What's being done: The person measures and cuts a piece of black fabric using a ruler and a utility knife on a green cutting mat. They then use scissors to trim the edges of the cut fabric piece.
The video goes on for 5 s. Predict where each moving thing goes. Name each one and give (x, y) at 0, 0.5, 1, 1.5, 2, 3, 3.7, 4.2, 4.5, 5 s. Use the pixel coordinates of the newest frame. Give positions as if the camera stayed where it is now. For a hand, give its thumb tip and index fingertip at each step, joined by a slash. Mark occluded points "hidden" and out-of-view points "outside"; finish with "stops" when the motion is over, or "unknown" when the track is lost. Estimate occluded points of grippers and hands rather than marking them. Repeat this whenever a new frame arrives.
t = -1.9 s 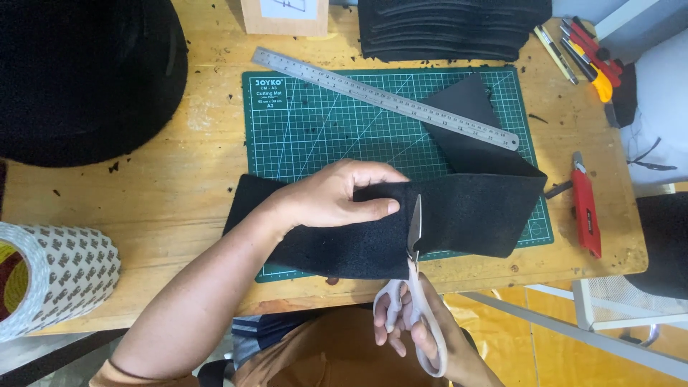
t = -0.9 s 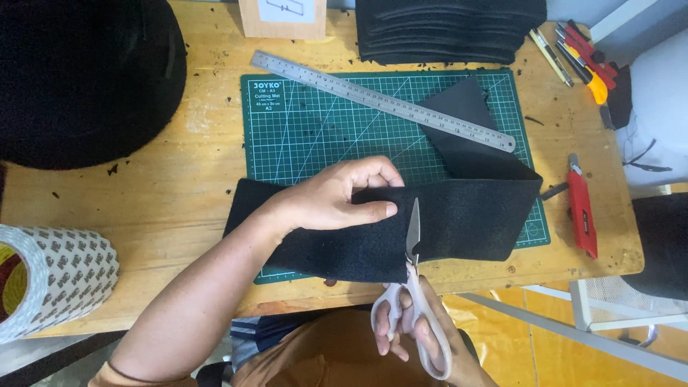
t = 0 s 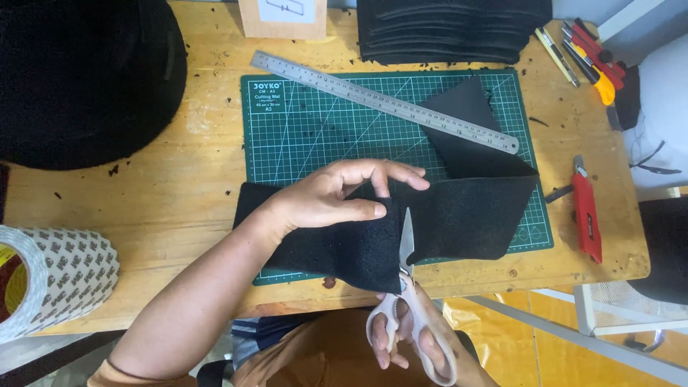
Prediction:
left hand: (386, 211)/(380, 208) (389, 211)/(387, 200) (387, 210)/(384, 202) (385, 213)/(383, 203) (385, 215)/(381, 206) (383, 221)/(379, 211) (383, 227)/(382, 218) stops
right hand: (428, 330)/(378, 294) (427, 328)/(387, 281) (428, 331)/(384, 301) (426, 338)/(397, 293) (424, 330)/(385, 284) (426, 336)/(395, 298) (428, 328)/(395, 323) (433, 324)/(392, 330) (430, 322)/(395, 332) (429, 323)/(392, 327)

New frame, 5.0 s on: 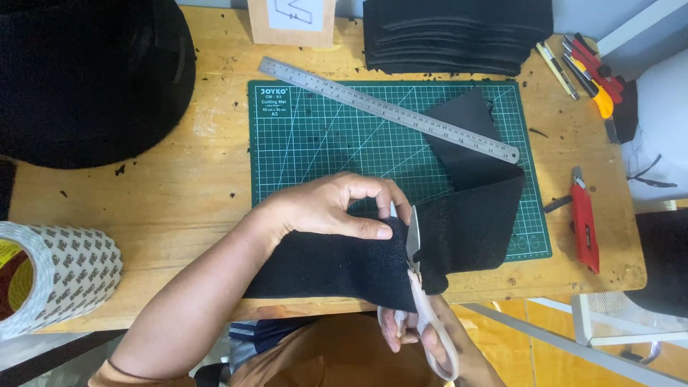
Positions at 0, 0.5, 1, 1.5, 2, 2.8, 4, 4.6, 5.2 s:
pale pink scissors: (417, 289) (414, 288) (417, 290) (419, 289) (417, 286) (422, 278) (423, 273) (424, 270) (424, 267)
long black fabric strip: (475, 202) (476, 202) (474, 202) (473, 202) (475, 203) (488, 211) stops
left hand: (386, 234)/(380, 223) (386, 234)/(383, 224) (386, 238)/(379, 228) (386, 241)/(379, 231) (387, 241)/(399, 231) (402, 238)/(382, 243) (402, 241)/(373, 242) (402, 243)/(382, 246) (403, 245)/(378, 248)
right hand: (429, 329)/(391, 333) (420, 332)/(393, 334) (424, 336)/(398, 337) (426, 334)/(401, 328) (420, 333)/(404, 329) (418, 320)/(414, 330) (420, 316)/(411, 327) (421, 311)/(410, 320) (419, 308)/(417, 311)

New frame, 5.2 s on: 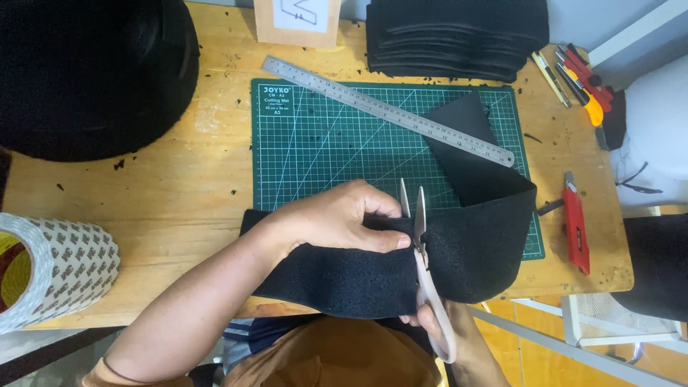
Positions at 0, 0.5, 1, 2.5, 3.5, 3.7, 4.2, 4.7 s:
pale pink scissors: (423, 267) (422, 265) (424, 262) (438, 236) (468, 179) stops
rectangular black fabric piece: (328, 266) (328, 266) (327, 265) (327, 251) (333, 214) (335, 213) (340, 207) (339, 186)
long black fabric strip: (486, 213) (486, 213) (486, 212) (496, 205) (516, 152) stops
left hand: (405, 243)/(381, 246) (405, 243)/(375, 242) (404, 242)/(383, 244) (402, 224)/(380, 229) (373, 151)/(377, 152) (375, 149)/(379, 145) (367, 132)/(373, 131) (338, 104)/(344, 99)
right hand: (418, 307)/(414, 310) (423, 308)/(417, 310) (418, 301)/(415, 317) (443, 276)/(416, 277) (475, 213)/(490, 187) (482, 210)/(487, 183) (485, 205)/(484, 183) (481, 208)/(483, 186)

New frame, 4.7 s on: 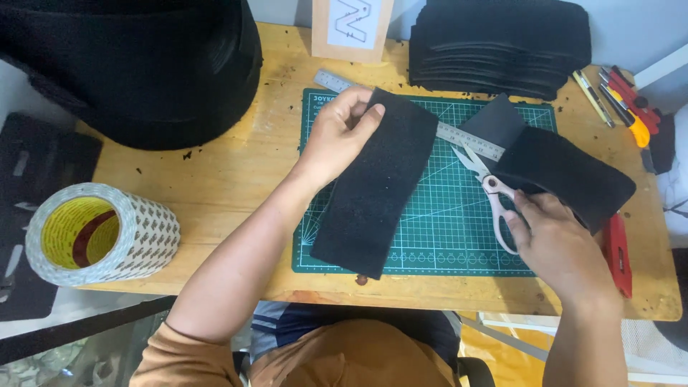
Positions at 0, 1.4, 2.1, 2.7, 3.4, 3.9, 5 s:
rectangular black fabric piece: (375, 185) (356, 183) (342, 181) stops
long black fabric strip: (554, 167) (526, 151) stops
left hand: (381, 109)/(385, 106) (339, 107)/(344, 96) (320, 113)/(316, 110) (323, 114)/(314, 112) (325, 113)/(314, 112) (327, 113)/(315, 112) (326, 108)/(308, 114)
right hand: (513, 218)/(516, 197) (391, 133)/(393, 132) (331, 247)/(313, 207) (324, 258)/(305, 234) (322, 257)/(304, 239) (334, 264)/(309, 249) (341, 265)/(309, 251)

